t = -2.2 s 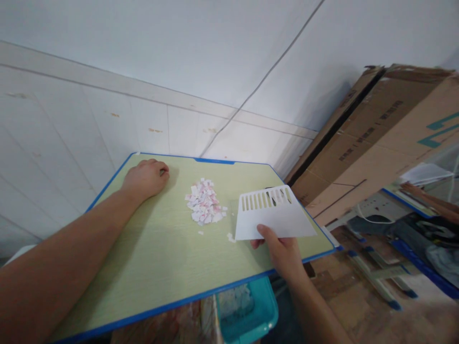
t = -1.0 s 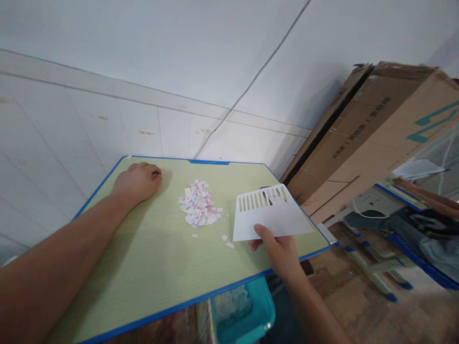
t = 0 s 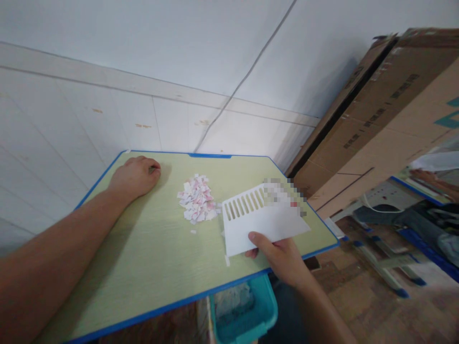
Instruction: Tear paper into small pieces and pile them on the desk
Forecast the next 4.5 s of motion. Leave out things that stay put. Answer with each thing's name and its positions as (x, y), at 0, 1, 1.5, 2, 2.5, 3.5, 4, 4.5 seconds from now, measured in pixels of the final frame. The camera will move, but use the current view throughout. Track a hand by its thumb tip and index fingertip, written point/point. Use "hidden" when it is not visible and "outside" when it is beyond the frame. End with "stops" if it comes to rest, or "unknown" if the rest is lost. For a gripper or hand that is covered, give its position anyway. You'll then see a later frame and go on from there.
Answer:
white slotted plastic scraper: (261, 218) (264, 207) (264, 217) (264, 227) (260, 215) (242, 181) (254, 180) (256, 181)
small white paper scrap: (222, 233) (222, 233) (230, 257) (237, 280) hidden hidden hidden hidden
right hand: (247, 232)/(253, 251) (248, 218)/(250, 233) (248, 232)/(256, 249) (251, 242)/(261, 256) (250, 226)/(256, 243) (235, 193)/(235, 197) (243, 192)/(243, 198) (244, 193)/(246, 201)

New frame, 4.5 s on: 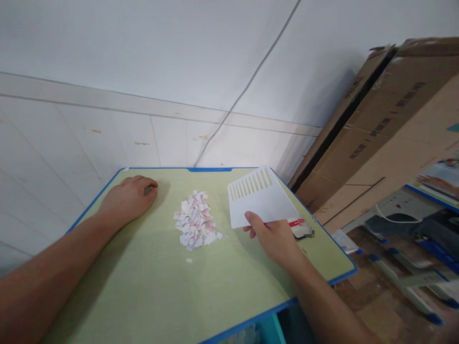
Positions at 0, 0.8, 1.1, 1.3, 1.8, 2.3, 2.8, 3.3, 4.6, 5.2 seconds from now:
white slotted plastic scraper: (260, 199) (273, 227) (267, 237) (266, 247) (269, 248) (281, 228) (261, 208) (266, 235) (231, 275) (289, 268)
small white paper scrap: (231, 241) (237, 264) (239, 292) (244, 313) (249, 322) (249, 327) (249, 327) (249, 327) hidden hidden
right hand: (246, 213)/(249, 221) (256, 243)/(261, 258) (257, 255)/(262, 260) (257, 267)/(264, 274) (259, 270)/(270, 284) (267, 239)/(272, 257) (245, 219)/(250, 233) (247, 251)/(256, 278) (211, 303)/(220, 338) (270, 279)/(279, 321)

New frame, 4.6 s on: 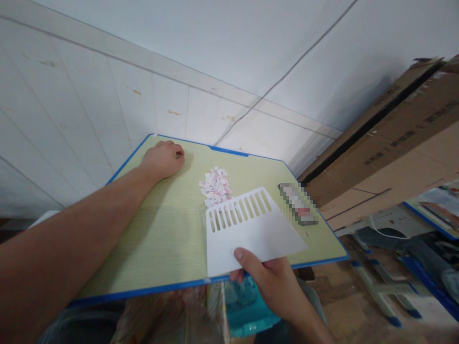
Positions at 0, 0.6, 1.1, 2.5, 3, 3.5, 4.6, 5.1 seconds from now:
white slotted plastic scraper: (250, 232) (298, 235) (286, 196) (287, 206) (289, 204) (287, 209) (285, 215) (282, 217)
small white paper scrap: hidden hidden hidden (238, 219) (240, 216) (242, 224) (244, 244) (244, 248)
left hand: (182, 159)/(182, 158) (180, 156)/(181, 157) (179, 156)/(180, 157) (181, 157)/(181, 158) (181, 159)/(181, 158) (181, 156)/(181, 157) (180, 157)/(171, 149) (180, 156)/(171, 150)
right hand: (234, 247)/(235, 274) (281, 240)/(283, 271) (270, 205)/(269, 219) (268, 211)/(265, 227) (270, 209)/(268, 226) (269, 216)/(266, 234) (269, 223)/(271, 245) (266, 227)/(269, 247)

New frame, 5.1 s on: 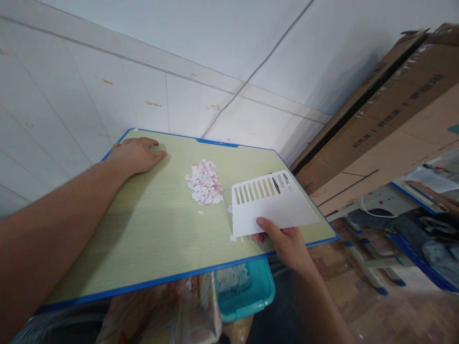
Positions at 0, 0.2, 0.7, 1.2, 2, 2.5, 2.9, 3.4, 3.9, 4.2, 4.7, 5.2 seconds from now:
white slotted plastic scraper: (270, 204) (272, 205) (271, 208) (270, 210) (268, 211) (282, 196) (272, 195) (276, 193) (268, 195) stops
small white paper scrap: (233, 238) (236, 244) (242, 252) (242, 254) (243, 261) hidden hidden hidden hidden hidden hidden hidden
small white paper scrap: (230, 209) (230, 209) (230, 209) (230, 209) (230, 209) (230, 209) (230, 221) (231, 215) (229, 227) stops
right hand: (254, 216)/(259, 235) (256, 218)/(261, 236) (258, 223)/(264, 239) (259, 225)/(265, 238) (259, 225)/(264, 236) (266, 202)/(264, 214) (255, 204)/(255, 220) (258, 200)/(257, 214) (254, 207)/(256, 227) (250, 208)/(251, 227) (251, 206)/(252, 224) (253, 206)/(252, 224)

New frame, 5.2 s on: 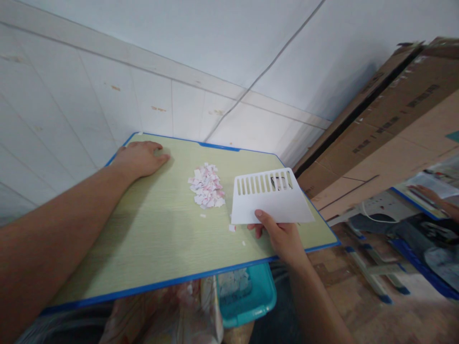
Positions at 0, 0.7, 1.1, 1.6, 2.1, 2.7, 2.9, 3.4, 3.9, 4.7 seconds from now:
white slotted plastic scraper: (269, 198) (285, 219) (285, 216) (278, 209) (279, 212) (280, 214) (279, 213) (278, 214) (276, 214) (275, 217)
small white paper scrap: (232, 228) (240, 241) (241, 243) (242, 242) (245, 244) (245, 245) (245, 247) (244, 249) (246, 253) hidden
left hand: (168, 153)/(159, 149) (168, 155)/(159, 148) (168, 153)/(159, 148) (168, 180)/(160, 168) (136, 187)/(123, 176) (130, 191)/(120, 180) stops
right hand: (255, 210)/(254, 227) (268, 228)/(267, 245) (270, 225)/(270, 247) (266, 222)/(266, 236) (262, 223)/(265, 232) (264, 224)/(266, 230) (264, 224)/(265, 229) (264, 226)/(265, 231) (265, 228)/(265, 229) (266, 230)/(268, 235)

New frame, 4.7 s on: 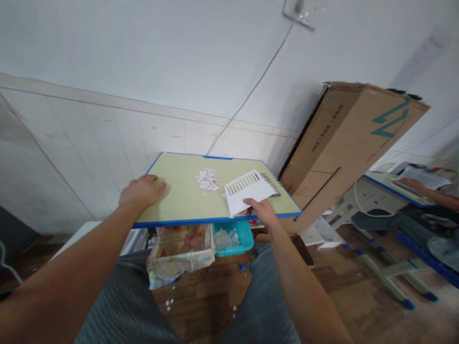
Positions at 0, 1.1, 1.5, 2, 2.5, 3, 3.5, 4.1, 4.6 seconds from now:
white slotted plastic scraper: (248, 192) (252, 187) (250, 188) (248, 191) (252, 186) (246, 177) (244, 184) (243, 186) (242, 191)
small white paper scrap: (223, 195) (223, 195) (223, 195) (223, 195) (223, 195) (223, 195) (222, 204) (224, 207) (226, 215)
left hand: (163, 182)/(155, 179) (163, 182)/(154, 179) (164, 183)/(156, 178) (163, 182)/(154, 179) (163, 184)/(155, 179) (176, 163)/(168, 161) (181, 165)/(178, 158) (184, 164)/(177, 161) (184, 165)/(178, 165)
right hand: (242, 200)/(246, 205) (241, 194)/(247, 200) (241, 196)/(246, 202) (242, 198)/(245, 202) (243, 193)/(246, 197) (234, 182)/(237, 193) (234, 190)/(239, 204) (234, 192)/(239, 206) (235, 197)/(240, 206)

